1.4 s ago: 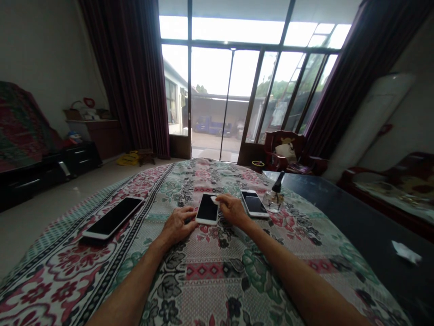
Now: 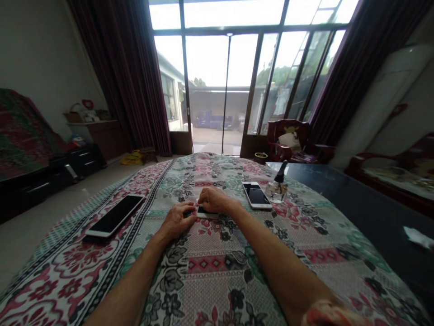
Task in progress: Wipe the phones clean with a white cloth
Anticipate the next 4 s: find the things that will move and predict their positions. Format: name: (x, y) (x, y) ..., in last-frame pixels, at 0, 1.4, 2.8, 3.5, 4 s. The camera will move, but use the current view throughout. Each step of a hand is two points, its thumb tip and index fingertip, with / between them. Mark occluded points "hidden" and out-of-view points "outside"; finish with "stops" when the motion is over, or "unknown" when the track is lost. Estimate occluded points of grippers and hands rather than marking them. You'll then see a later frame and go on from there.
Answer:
small white wiping cloth: (198, 202) (209, 188) (199, 211) (202, 209) (212, 192)
right hand: (204, 204)/(198, 206) (215, 192)/(206, 190) (205, 219)/(197, 217) (210, 213)/(201, 212) (220, 196)/(210, 193)

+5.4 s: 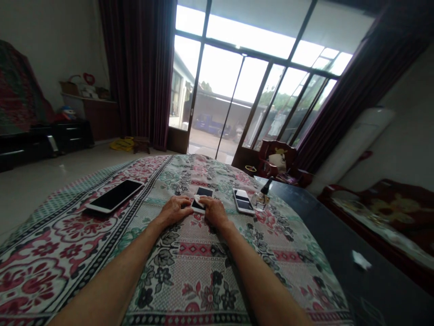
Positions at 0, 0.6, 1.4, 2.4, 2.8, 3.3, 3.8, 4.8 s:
small white wiping cloth: (198, 199) (195, 205) (193, 210) (199, 185) (194, 192) (193, 203) (191, 205) (206, 192)
left hand: (192, 209)/(195, 208) (194, 209)/(196, 208) (192, 209)/(195, 208) (192, 210)/(195, 205) (191, 210)/(194, 205) (188, 209)/(193, 208) (181, 205)/(188, 204) (194, 210)/(197, 206)
right hand: (206, 206)/(196, 201) (201, 212)/(193, 209) (198, 214)/(193, 213) (203, 188)/(199, 190) (199, 196)/(193, 196) (199, 207)/(191, 206) (197, 210)/(191, 211) (210, 196)/(204, 196)

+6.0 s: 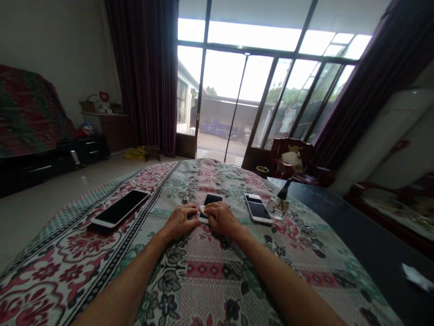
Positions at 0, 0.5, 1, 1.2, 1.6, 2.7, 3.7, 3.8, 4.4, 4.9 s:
small white wiping cloth: (203, 210) (200, 216) (209, 206) (211, 203) (216, 196) (205, 217) (204, 203) (203, 210) (202, 215) (209, 206)
right hand: (210, 215)/(202, 215) (207, 223)/(201, 224) (214, 211)/(208, 210) (217, 208)/(210, 208) (220, 201)/(214, 201) (213, 224)/(206, 225) (210, 211)/(203, 210) (210, 218)/(202, 215) (208, 223)/(202, 222) (215, 214)/(208, 214)

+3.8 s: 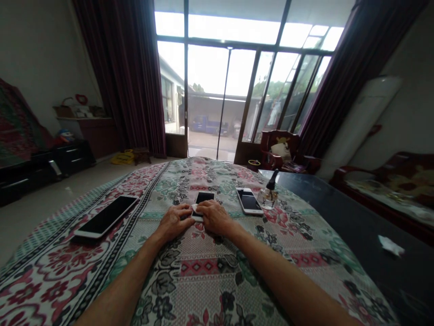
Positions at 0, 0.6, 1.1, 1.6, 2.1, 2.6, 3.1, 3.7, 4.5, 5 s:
small white wiping cloth: (195, 208) (194, 214) (201, 204) (202, 206) (205, 193) (208, 194) (207, 201) (205, 211) (204, 196) (200, 191)
right hand: (203, 215)/(194, 214) (200, 220)/(194, 221) (207, 211)/(200, 211) (208, 210)/(202, 214) (213, 197)/(205, 196) (215, 198)/(207, 198) (214, 206)/(206, 206) (210, 218)/(203, 217) (210, 200)/(204, 201) (206, 195)/(201, 196)

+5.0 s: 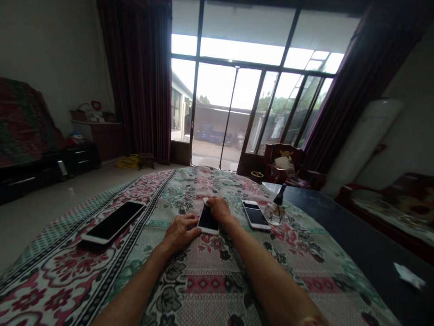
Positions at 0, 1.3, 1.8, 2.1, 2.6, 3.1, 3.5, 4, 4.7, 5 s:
small white wiping cloth: (206, 201) (201, 224) (211, 211) (208, 200) (201, 212) (201, 221) (207, 210) (213, 204) (209, 225) (207, 228)
right hand: (212, 206)/(206, 206) (206, 230)/(203, 233) (215, 215)/(211, 218) (214, 205)/(208, 206) (206, 219)/(204, 222) (205, 231)/(203, 232) (212, 216)/(206, 216) (220, 211)/(211, 210) (215, 233)/(214, 237) (214, 233)/(212, 237)

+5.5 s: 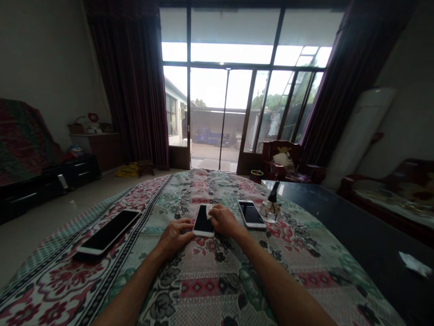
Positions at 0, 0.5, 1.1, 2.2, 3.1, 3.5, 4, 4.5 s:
small white wiping cloth: (209, 214) (207, 207) (198, 223) (196, 205) (199, 212) (195, 224) (199, 233) (203, 229)
left hand: (196, 232)/(199, 230) (195, 233)/(199, 229) (196, 233)/(200, 231) (195, 232)/(199, 232) (196, 246)/(199, 234) (195, 248)/(199, 237) stops
right hand: (214, 218)/(209, 216) (212, 214)/(206, 212) (204, 229)/(202, 230) (202, 207)/(198, 209) (205, 216)/(201, 214) (199, 231)/(197, 227) (204, 243)/(200, 238) (207, 240)/(204, 233)

